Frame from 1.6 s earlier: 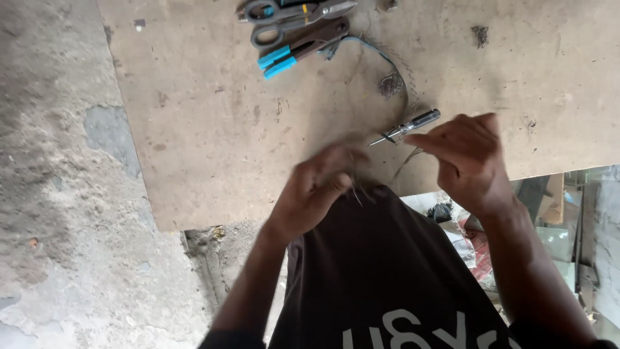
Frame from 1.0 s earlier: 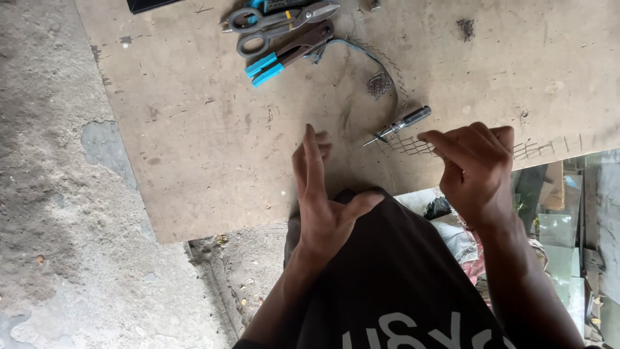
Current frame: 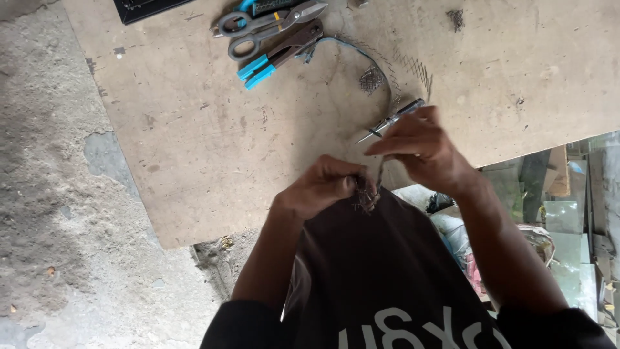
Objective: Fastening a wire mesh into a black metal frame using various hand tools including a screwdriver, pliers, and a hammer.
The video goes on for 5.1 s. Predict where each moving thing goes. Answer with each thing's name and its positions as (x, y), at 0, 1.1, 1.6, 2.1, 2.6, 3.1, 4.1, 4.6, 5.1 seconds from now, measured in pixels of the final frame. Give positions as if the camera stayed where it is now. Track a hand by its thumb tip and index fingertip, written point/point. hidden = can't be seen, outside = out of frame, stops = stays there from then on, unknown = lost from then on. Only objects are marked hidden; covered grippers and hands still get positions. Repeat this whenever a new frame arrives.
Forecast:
long black wire mesh strip: (368, 194) (355, 159) (339, 153) (352, 168) (346, 149) (353, 179) (366, 195) (351, 159) (378, 171)
left hand: (360, 183)/(381, 183) (351, 154)/(349, 144) (347, 154)/(342, 134) (339, 149)/(363, 144) (355, 151)/(349, 126) (350, 178)/(369, 154) (362, 179)/(359, 190) (334, 162)/(351, 153) (363, 179)/(380, 158)
right hand: (384, 151)/(371, 155) (371, 154)/(361, 145) (363, 165)/(373, 106) (363, 174)/(357, 131) (357, 165)/(364, 110) (356, 175)/(343, 148) (374, 166)/(355, 175) (369, 169)/(363, 129) (370, 177)/(383, 165)

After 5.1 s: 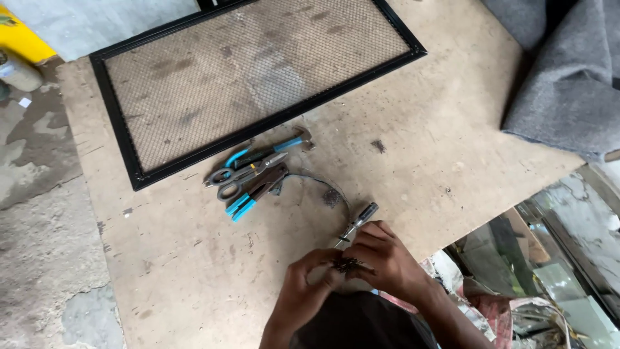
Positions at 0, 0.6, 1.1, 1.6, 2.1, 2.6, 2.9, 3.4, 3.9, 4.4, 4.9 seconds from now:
long black wire mesh strip: (345, 264) (335, 303) (346, 266) (347, 305) (346, 266) (343, 277) (343, 302) (350, 297) (352, 300) (431, 284) (495, 288)
left hand: (335, 273)/(345, 254) (340, 291)/(315, 299) (347, 284)/(344, 264) (345, 299)/(339, 301) (346, 279)/(347, 261) (338, 282)/(345, 271) (341, 301)/(350, 290) (346, 314)/(344, 288) (340, 296)/(340, 302) (428, 265)/(429, 280) (334, 203)/(321, 193)
right hand: (340, 270)/(347, 258) (336, 290)/(316, 291) (343, 272)/(341, 226) (362, 275)/(328, 287) (348, 273)/(339, 250) (361, 270)/(340, 244) (368, 288)/(326, 287) (351, 294)/(353, 288) (350, 299)/(352, 296) (443, 292)/(434, 267) (510, 294)/(504, 269)

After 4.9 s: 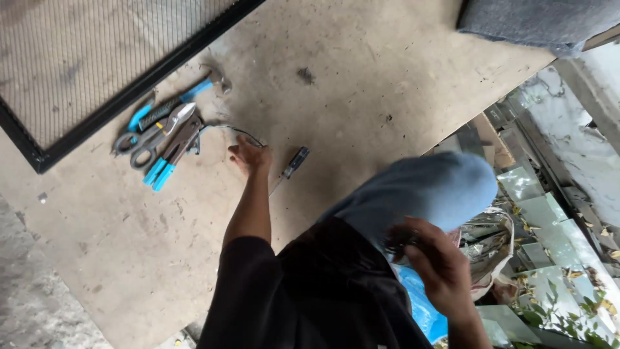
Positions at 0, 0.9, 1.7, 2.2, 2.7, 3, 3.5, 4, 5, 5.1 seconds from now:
long black wire mesh strip: (400, 240) (391, 92) (377, 23) stops
screwdriver with clear and black handle: (290, 169) hidden hidden hidden (321, 128) (325, 119) stops
tiny dark wire mesh clump: (305, 76) (325, 63) hidden hidden hidden hidden hidden hidden hidden hidden
left hand: (267, 151)/(249, 142) (331, 72)/(322, 64) (297, 169)/(293, 164) (330, 128)/(329, 123) (274, 181)/(267, 181) (277, 167)/(272, 173) (281, 174)/(276, 191) (244, 175)/(259, 183) (264, 197)/(269, 197) (261, 200)/(266, 198)
right hand: (409, 249)/(407, 222) (397, 85)/(400, 69) (373, 60)/(371, 41) (325, 117)/(301, 102) (330, 115)/(320, 96) (332, 105)/(324, 81) (326, 102)/(317, 78) (322, 102)/(317, 81) stops

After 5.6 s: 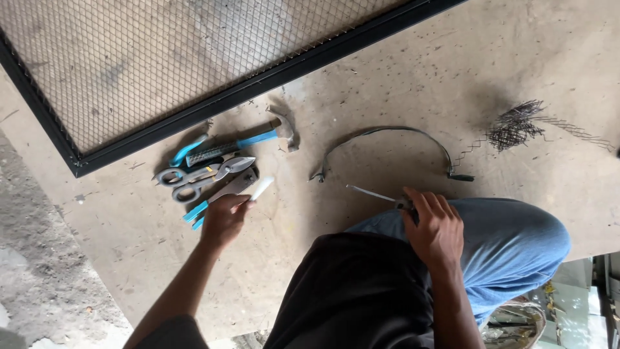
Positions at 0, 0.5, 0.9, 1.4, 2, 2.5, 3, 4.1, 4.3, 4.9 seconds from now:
screwdriver with clear and black handle: (400, 203) (434, 179) (411, 135) (339, 65) (339, 69) (342, 72) (328, 68) (294, 60) (289, 56) (307, 56)
white plastic cone nozzle: (261, 189) (287, 193) stops
left hand: (253, 203)/(251, 199) (286, 106)/(279, 67) (324, 84)/(314, 46) (324, 71)/(306, 47) (319, 66)/(299, 45) (283, 96)/(265, 58) (296, 81)/(280, 53) (311, 96)/(294, 57) stops
right hand: (404, 211)/(407, 188) (425, 195)/(438, 179) (409, 151)/(420, 129) (345, 77)/(339, 64) (348, 79)/(342, 72) (347, 86)/(343, 71) (332, 82)/(327, 66) (300, 70)/(295, 63) (302, 65)/(301, 80) (314, 65)/(309, 50)

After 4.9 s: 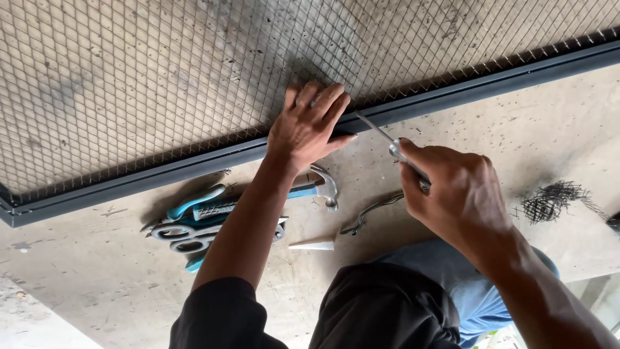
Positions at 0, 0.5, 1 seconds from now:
screwdriver with clear and black handle: (396, 148) (380, 135) (478, 232)
left hand: (353, 142)/(343, 94) (355, 138)/(343, 94) (357, 139)/(342, 112)
right hand: (405, 165)/(400, 143) (395, 152)/(388, 143) (482, 245)/(481, 229)

